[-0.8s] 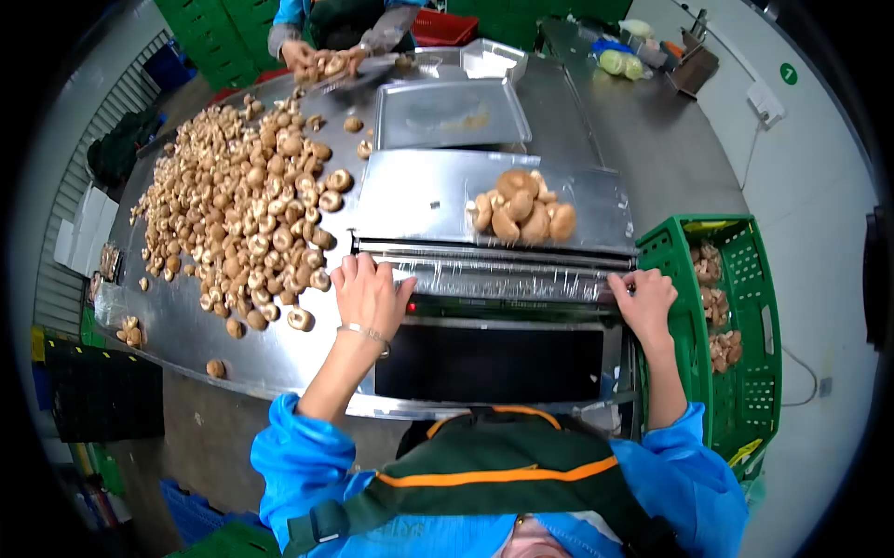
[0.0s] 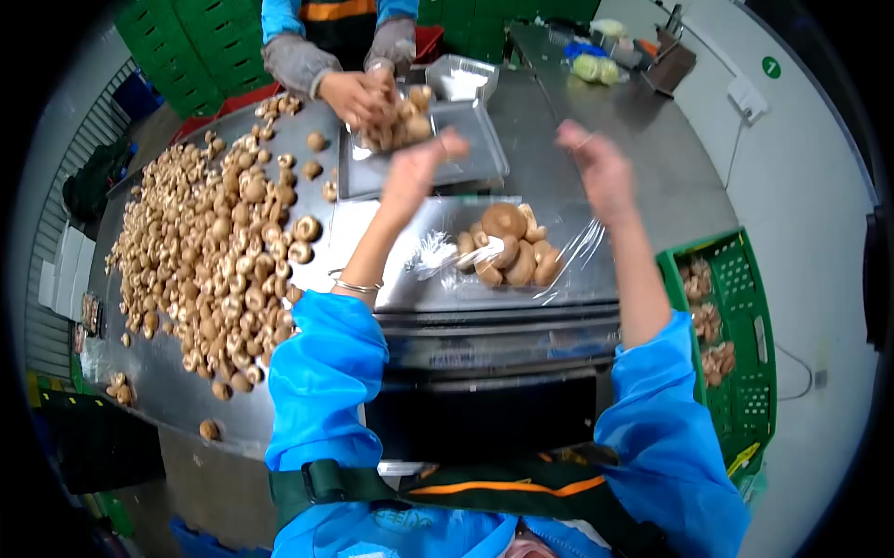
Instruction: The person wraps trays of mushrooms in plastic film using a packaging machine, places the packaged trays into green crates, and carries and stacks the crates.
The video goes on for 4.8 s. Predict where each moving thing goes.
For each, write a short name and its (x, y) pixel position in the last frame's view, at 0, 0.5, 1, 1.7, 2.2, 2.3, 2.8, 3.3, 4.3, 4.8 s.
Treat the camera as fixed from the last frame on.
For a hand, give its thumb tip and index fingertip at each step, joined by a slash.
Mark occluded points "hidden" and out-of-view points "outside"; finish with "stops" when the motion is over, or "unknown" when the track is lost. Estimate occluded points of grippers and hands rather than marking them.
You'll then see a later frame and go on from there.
clear tray of brown mushrooms: (507, 248) (505, 266) (495, 417) (479, 480) (692, 414) (763, 396) (706, 408) (723, 398) stops
clear tray of brown mushrooms: (395, 120) (395, 120) (395, 120) (395, 120) (395, 120) (395, 120) (395, 120) (395, 120) (408, 129) (447, 162)
sheet of clear plastic film: (503, 237) (502, 269) (498, 412) (480, 478) (695, 414) (764, 395) (707, 408) (723, 398) stops
left hand: (441, 147)/(460, 147) (471, 229)/(476, 239) (418, 439)/(433, 420) (441, 476)/(447, 479) (659, 472)/(676, 447) (663, 451)/(680, 431) (571, 363)/(572, 355) (567, 339)/(573, 340) (375, 145)/(372, 152) (393, 162)/(379, 162)
right hand: (583, 141)/(570, 140) (552, 231)/(537, 240) (558, 398)/(537, 390) (515, 462)/(504, 456) (733, 447)/(728, 410) (779, 428)/(775, 395) (731, 413)/(723, 412) (692, 341)/(718, 318) (670, 330)/(686, 307) (648, 279)/(664, 246)

